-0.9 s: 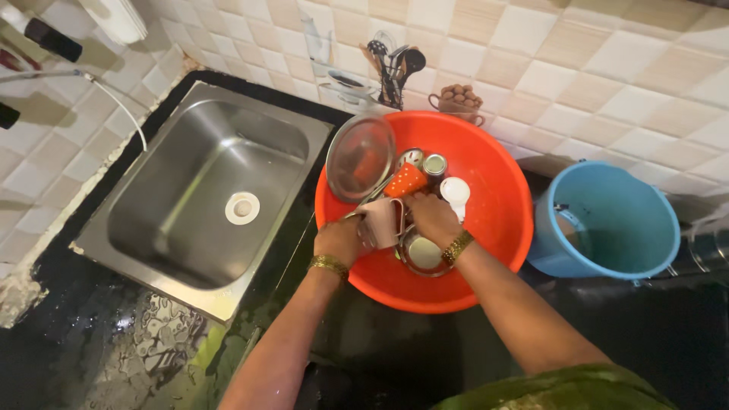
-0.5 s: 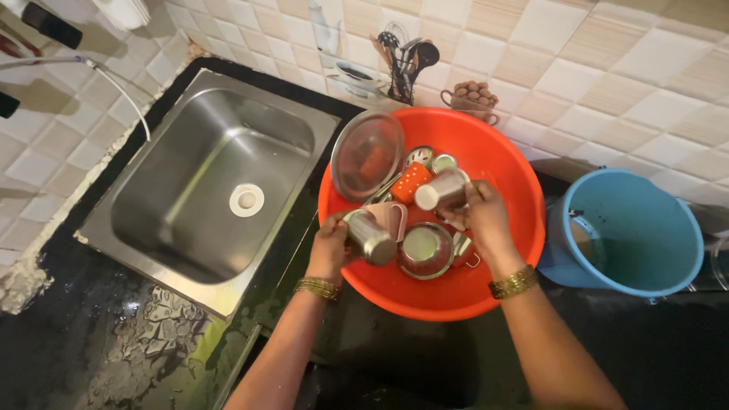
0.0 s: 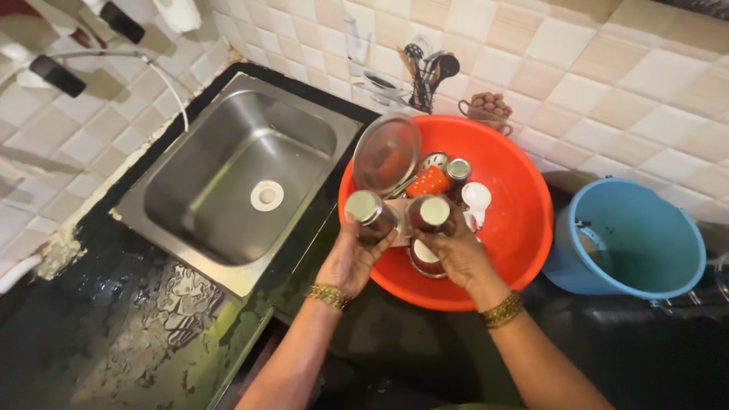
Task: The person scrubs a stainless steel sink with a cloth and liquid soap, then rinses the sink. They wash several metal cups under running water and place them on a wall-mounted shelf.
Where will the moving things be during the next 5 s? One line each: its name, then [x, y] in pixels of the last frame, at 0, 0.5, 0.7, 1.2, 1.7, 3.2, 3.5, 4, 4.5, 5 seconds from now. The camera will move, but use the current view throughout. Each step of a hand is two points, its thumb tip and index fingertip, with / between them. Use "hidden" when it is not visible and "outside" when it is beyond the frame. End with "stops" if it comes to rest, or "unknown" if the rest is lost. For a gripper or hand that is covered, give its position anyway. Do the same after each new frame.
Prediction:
stainless steel tumbler: [369, 214] [239, 316] outside outside outside hidden hidden hidden hidden hidden
stainless steel tumbler: [433, 215] [313, 278] [221, 389] outside outside hidden hidden hidden hidden hidden
left hand: [350, 214]/[374, 202] [253, 330]/[250, 309] outside outside outside unknown
right hand: [424, 236]/[437, 197] [306, 303]/[313, 262] outside/[215, 366] outside outside unknown

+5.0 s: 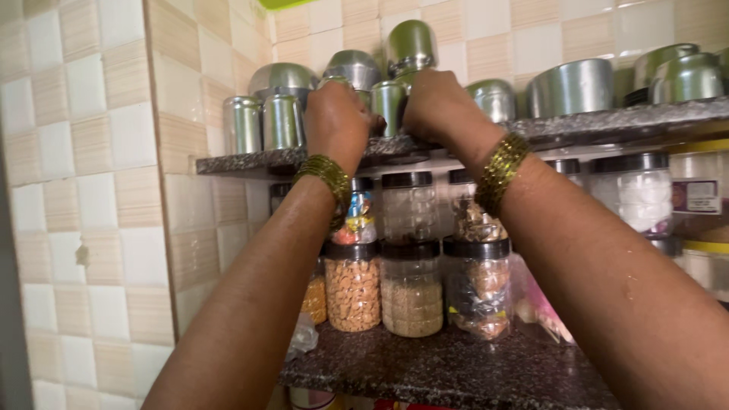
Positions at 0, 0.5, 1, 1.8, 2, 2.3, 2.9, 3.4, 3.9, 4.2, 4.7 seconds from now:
left hand: [373, 105]/[364, 115] [321, 227]/[328, 234] unknown
right hand: [411, 118]/[424, 103] [398, 144]/[407, 156] outside unknown

